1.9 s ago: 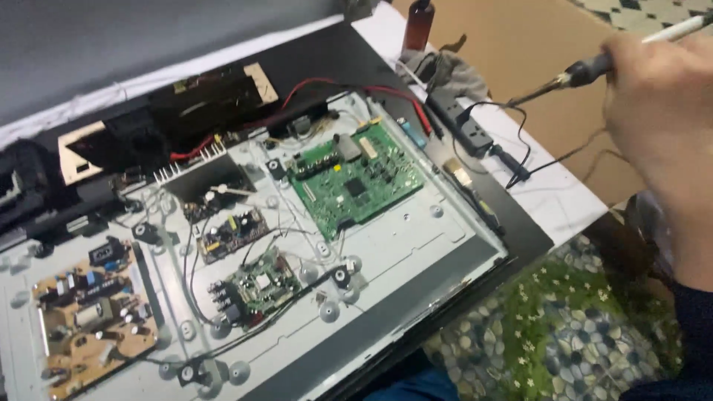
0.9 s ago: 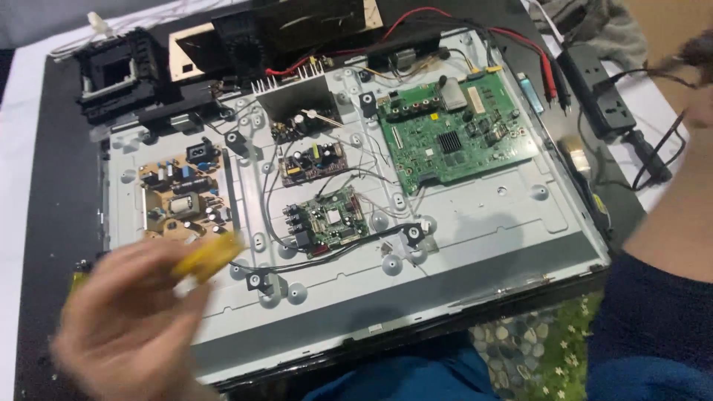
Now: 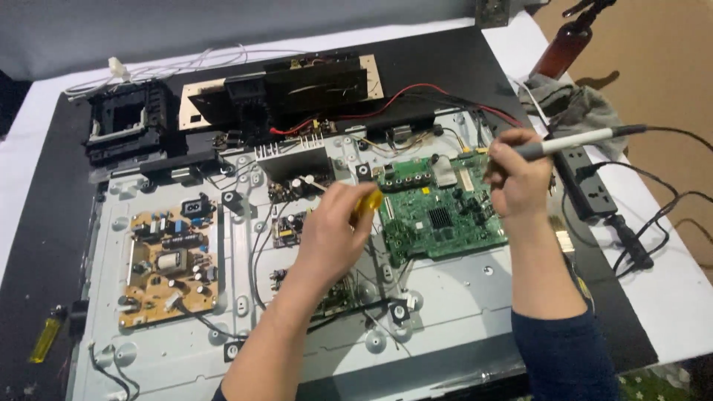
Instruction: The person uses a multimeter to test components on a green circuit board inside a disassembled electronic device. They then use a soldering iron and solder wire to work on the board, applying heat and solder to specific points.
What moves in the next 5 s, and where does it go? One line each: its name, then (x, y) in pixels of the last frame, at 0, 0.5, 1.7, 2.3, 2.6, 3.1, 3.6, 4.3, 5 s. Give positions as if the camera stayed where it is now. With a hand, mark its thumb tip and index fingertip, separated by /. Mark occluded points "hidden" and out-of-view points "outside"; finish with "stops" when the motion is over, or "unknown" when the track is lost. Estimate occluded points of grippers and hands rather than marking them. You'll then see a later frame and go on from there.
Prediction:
white and grey soldering iron: (548, 147) (499, 162) (434, 181) (417, 159) (480, 159) (473, 169) (460, 176) (485, 166) (474, 169)
yellow solder wire spool: (369, 204) (364, 193) (362, 190) (358, 190) (356, 199) (360, 204) (355, 203) (368, 207) (368, 210)
left hand: (372, 209)/(378, 189) (367, 198)/(367, 183) (363, 196)/(361, 177) (356, 192)/(358, 177) (352, 192)/(358, 178) (354, 194)/(362, 182) (352, 195)/(359, 187) (369, 203)/(370, 187) (366, 202)/(370, 190)
right hand: (489, 146)/(505, 135) (455, 156)/(467, 147) (405, 178)/(408, 175) (398, 164)/(405, 167) (441, 163)/(447, 165) (428, 170)/(442, 174) (416, 171)/(427, 179) (442, 159)/(452, 168) (436, 161)/(445, 171)

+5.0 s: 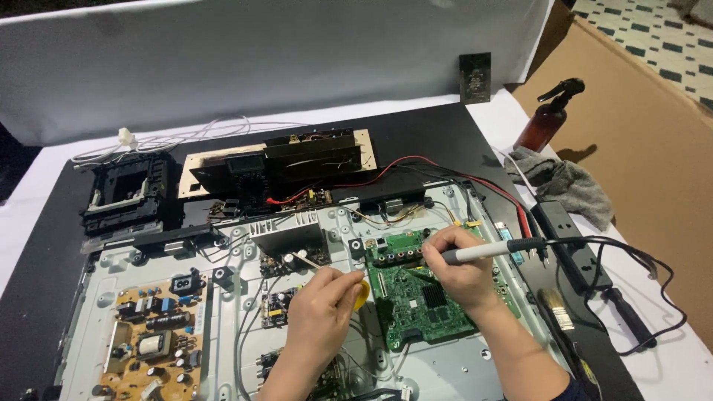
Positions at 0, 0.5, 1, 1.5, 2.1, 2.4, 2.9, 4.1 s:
left hand: (357, 286)/(361, 273) (359, 286)/(361, 273) (364, 291)/(367, 274) (365, 292)/(368, 277) (367, 293)/(369, 277) (368, 295)/(372, 278) (370, 296)/(373, 279) (356, 292)/(365, 277)
right hand: (425, 246)/(433, 256) (423, 248)/(432, 256) (433, 242)/(443, 253) (430, 242)/(440, 253) (433, 242)/(444, 254) (439, 238)/(449, 252) (437, 239)/(447, 253) (428, 247)/(438, 258)

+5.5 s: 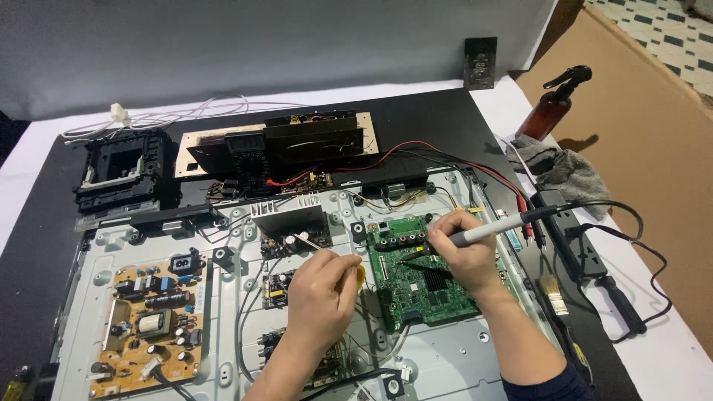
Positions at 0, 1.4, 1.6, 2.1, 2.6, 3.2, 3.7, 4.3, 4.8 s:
yellow solder wire spool: (358, 276) (356, 277) (356, 278) (358, 280) (359, 281) (359, 283) (339, 290) (337, 291) (334, 294)
left hand: (352, 267)/(360, 259) (349, 272)/(359, 270) (348, 274)/(359, 273) (352, 274)/(360, 273) (355, 276)/(362, 274) (352, 276)/(361, 276) (351, 278)/(357, 275) (347, 279)/(355, 279) (343, 282)/(351, 280)

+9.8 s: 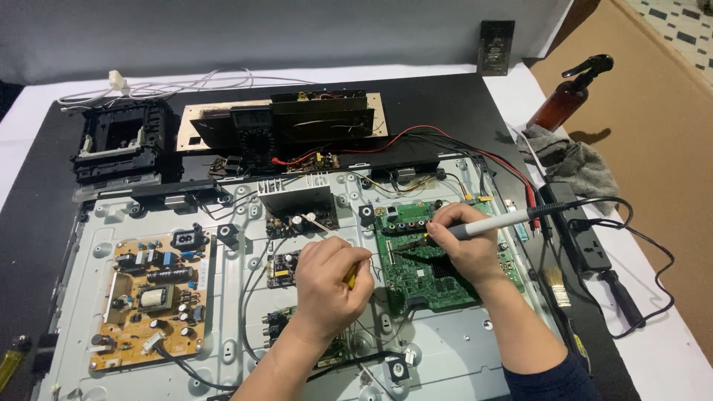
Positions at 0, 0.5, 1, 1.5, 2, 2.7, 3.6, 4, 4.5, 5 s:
yellow solder wire spool: (351, 276) (350, 275) (349, 275) (351, 274) (352, 273) (343, 264) stops

